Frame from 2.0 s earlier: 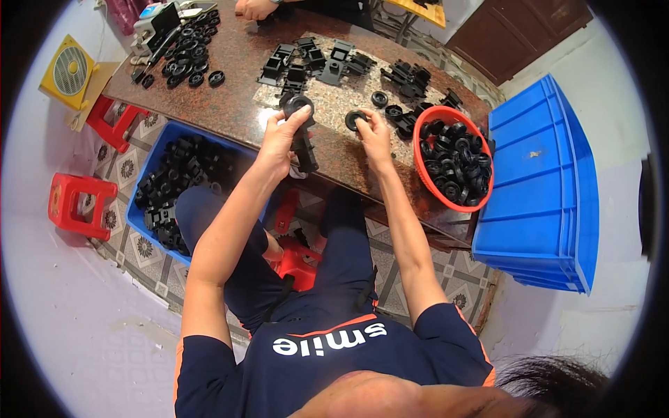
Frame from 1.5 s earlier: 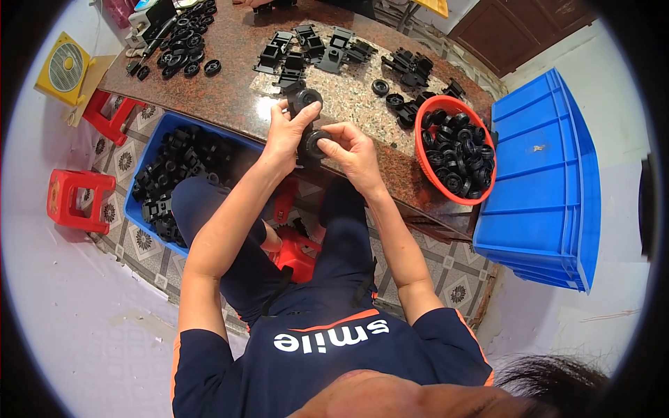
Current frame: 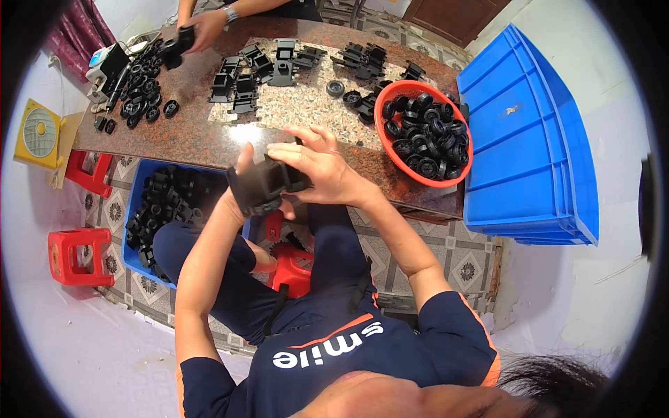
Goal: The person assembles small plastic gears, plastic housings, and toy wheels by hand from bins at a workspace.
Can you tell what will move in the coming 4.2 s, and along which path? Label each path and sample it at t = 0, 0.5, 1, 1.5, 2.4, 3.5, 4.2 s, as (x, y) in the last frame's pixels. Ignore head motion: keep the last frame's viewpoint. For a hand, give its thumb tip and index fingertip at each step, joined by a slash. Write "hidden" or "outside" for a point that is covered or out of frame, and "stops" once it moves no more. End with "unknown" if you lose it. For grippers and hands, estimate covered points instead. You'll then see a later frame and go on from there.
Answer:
black plastic toy car chassis: (268, 182) (282, 154) (279, 154) (280, 144) (285, 150) (268, 153) (263, 151)
black toy wheel: (336, 89) (313, 107) (289, 129) (297, 132) (293, 145) (260, 129) (264, 127)
black toy wheel: (352, 99) (352, 99) (352, 99) (352, 99) (352, 99) (309, 122) (276, 165)
left hand: (241, 143)/(299, 143) (288, 168)/(270, 117) (297, 168)/(265, 120) (301, 171)/(265, 114) (308, 166)/(270, 117) (263, 129)/(246, 128) (270, 128)/(245, 123)
right hand: (293, 190)/(277, 150) (322, 95)/(325, 84) (290, 122)/(291, 114) (294, 128)/(298, 120) (296, 138)/(301, 129) (312, 124)/(314, 110) (284, 165)/(282, 151)

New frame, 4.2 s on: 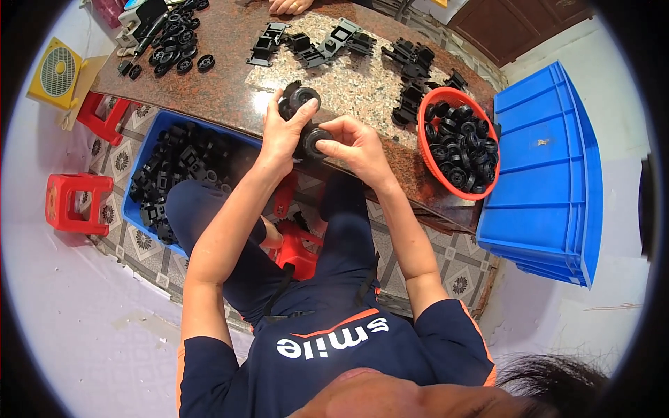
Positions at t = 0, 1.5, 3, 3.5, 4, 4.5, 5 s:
black plastic toy car chassis: (409, 102) (409, 102) (348, 137) (346, 152) (356, 155) (332, 135) (325, 130)
black toy wheel: hidden hidden (379, 121) (360, 131) (349, 144) (325, 104) (325, 106)
left hand: (314, 103)/(284, 93) (200, 145)/(192, 173) (336, 117)/(349, 119) (345, 118)/(352, 116) (351, 134)/(355, 132) (322, 101)/(330, 109) (330, 105)/(322, 105)
right hand: (322, 143)/(322, 129) (358, 112)/(375, 91) (387, 119)/(387, 107) (363, 128)/(371, 119) (369, 130)/(362, 117) (429, 122)/(436, 112) (341, 151)/(348, 141)

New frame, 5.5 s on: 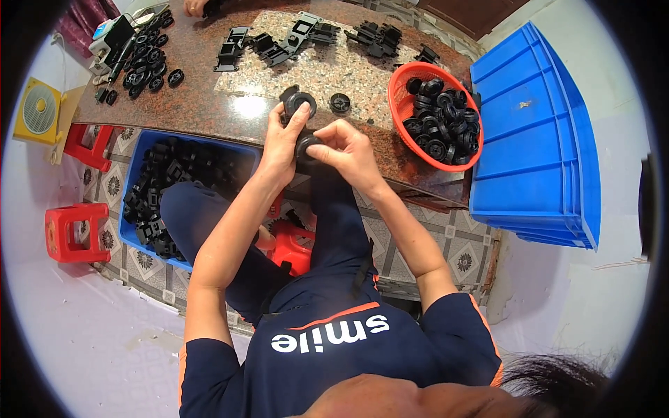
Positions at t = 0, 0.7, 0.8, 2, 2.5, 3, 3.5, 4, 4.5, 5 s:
black plastic toy car chassis: (299, 127) (299, 120) (300, 119) (321, 122) (321, 122) (323, 136) (292, 128) (298, 133) (301, 136) (314, 139)
black toy wheel: (301, 107) (299, 98) (300, 98) (339, 112) (337, 110) (329, 113) hidden hidden hidden hidden
black toy wheel: (309, 149) (311, 138) (311, 137) (323, 155) (326, 153) (337, 158) hidden hidden hidden hidden
black toy wheel: (340, 103) (340, 103) (340, 103) (340, 103) (340, 103) (340, 103) (338, 104) (327, 124) (307, 133) (316, 134)
left hand: (303, 105)/(290, 102) (299, 98)/(293, 99) (302, 100)/(296, 98) (338, 170)/(316, 90) (331, 150)/(307, 97) (311, 159)/(300, 102) (306, 139)/(283, 112) (318, 146)/(281, 113) (320, 149)/(291, 117) (324, 145)/(311, 111)
right hand: (313, 147)/(318, 137) (314, 136)/(318, 120) (317, 133)/(317, 116) (322, 152)/(322, 122) (341, 142)/(329, 118) (338, 134)/(324, 144) (332, 108)/(338, 88) (334, 120)/(332, 107) (312, 134)/(317, 121) (325, 139)/(316, 104)

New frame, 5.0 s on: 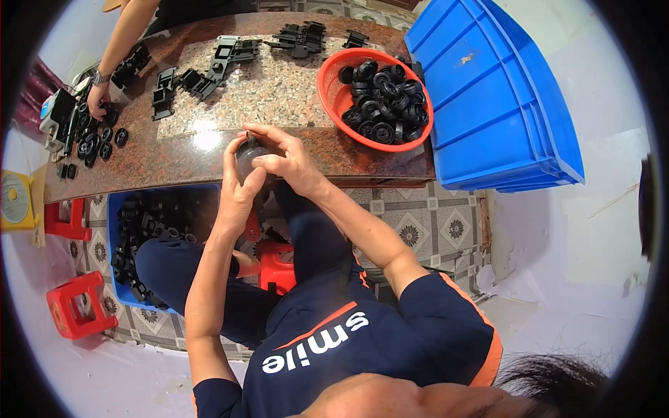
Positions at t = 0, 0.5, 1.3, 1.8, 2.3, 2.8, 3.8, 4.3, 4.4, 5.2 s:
black plastic toy car chassis: (254, 162) (237, 165) (230, 160) (194, 157) hidden hidden hidden hidden hidden hidden
black plastic toy car chassis: hidden hidden hidden hidden (267, 52) (268, 92) (239, 129) (276, 96) (281, 92) (244, 129)
black plastic toy car chassis: hidden hidden hidden hidden hidden (294, 55) (267, 95) stops
black toy wheel: (251, 159) (219, 148) (216, 150) (174, 143) hidden hidden hidden hidden hidden hidden
black toy wheel: hidden hidden (249, 174) (202, 166) hidden hidden hidden hidden hidden hidden
black toy wheel: hidden hidden hidden hidden hidden hidden (281, 78) (285, 83) (286, 79) (255, 112)
left hand: (262, 167)/(244, 136) (214, 144)/(235, 145) (220, 142)/(210, 140) (197, 161)/(168, 151) (152, 200)/(146, 222) (235, 82)/(244, 93) (231, 124)/(257, 120) (298, 121)/(259, 104) (291, 119)/(263, 101) (266, 146)/(227, 109)
right hand: (260, 161)/(246, 127) (343, 75)/(343, 72) (252, 172)/(246, 160) (213, 153)/(208, 149) (278, 63)/(281, 48) (287, 64)/(287, 56) (296, 63)/(282, 66) (291, 80)/(293, 76) (288, 79)/(289, 72) (266, 108)/(266, 95)

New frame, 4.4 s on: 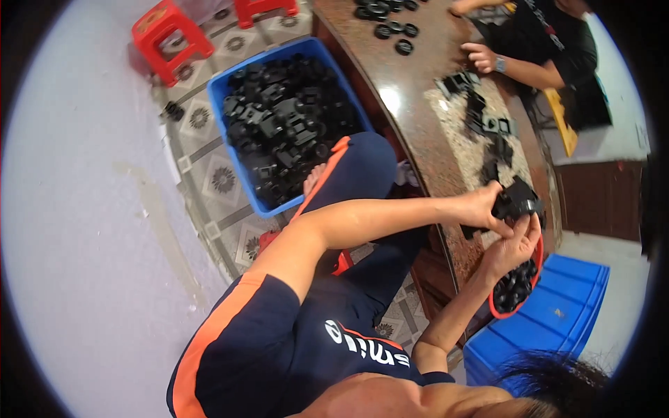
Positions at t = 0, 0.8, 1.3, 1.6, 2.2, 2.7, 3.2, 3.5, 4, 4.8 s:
black plastic toy car chassis: (509, 204) (478, 188) (474, 189) (463, 206) (440, 192) (450, 190) (452, 185) (451, 185) (451, 177) (493, 203)
black toy wheel: (526, 210) (506, 204) (496, 205) (489, 204) (457, 169) (466, 168) (464, 160) (464, 160) (463, 162) (502, 217)
black toy wheel: hidden hidden hidden hidden hidden hidden (525, 230) (481, 207) (454, 200) (478, 219)
left hand: (506, 230)/(497, 191) (480, 219)/(486, 166) (476, 220)/(482, 177) (484, 212)/(485, 187) (459, 168)/(452, 191) (468, 169)/(457, 168) (470, 166)/(454, 158) (469, 164)/(454, 159) (472, 171)/(455, 155) (476, 241)/(500, 172)
right hand: (529, 214)/(529, 209) (512, 213)/(517, 205) (503, 211)/(506, 203) (497, 211)/(502, 204) (491, 202)/(482, 191) (519, 241)/(529, 239) (525, 228)/(531, 224) (481, 221)/(489, 211) (460, 205)/(468, 193) (471, 233)/(479, 213)

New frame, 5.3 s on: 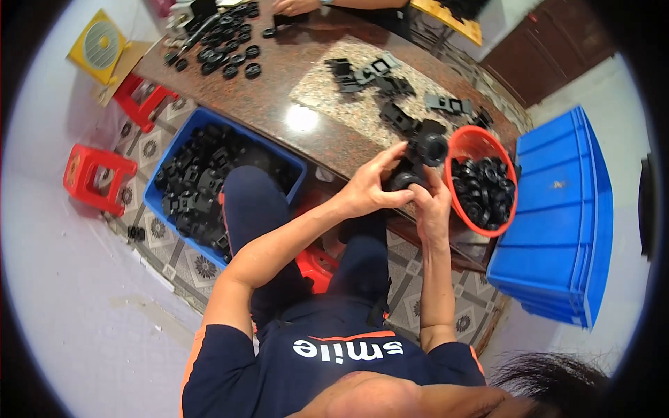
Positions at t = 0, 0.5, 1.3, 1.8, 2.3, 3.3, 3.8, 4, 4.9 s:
black plastic toy car chassis: (416, 157) (378, 200) (374, 178) (370, 170) (375, 182) (364, 163) (367, 155) (385, 151) (351, 147)
black toy wheel: hidden hidden (434, 145) (387, 169) (384, 168) (361, 136) (368, 137) (393, 133) (357, 117)
black toy wheel: hidden hidden hidden hidden hidden (467, 154) (376, 178) (389, 177) (345, 143)
left hand: (409, 200)/(404, 144) (383, 188)/(390, 169) (389, 186)/(376, 137) (393, 193)/(373, 133) (392, 178)/(381, 143) (367, 133)/(354, 121) (375, 138)/(353, 119) (386, 156)/(359, 121) (355, 138)/(367, 140)
right hand: (408, 185)/(413, 161) (405, 195)/(400, 171) (444, 151)/(445, 137) (399, 174)/(394, 154) (396, 176)/(399, 147) (465, 156)/(471, 147) (380, 175)/(381, 163) (396, 172)/(388, 159) (418, 350)/(417, 349)

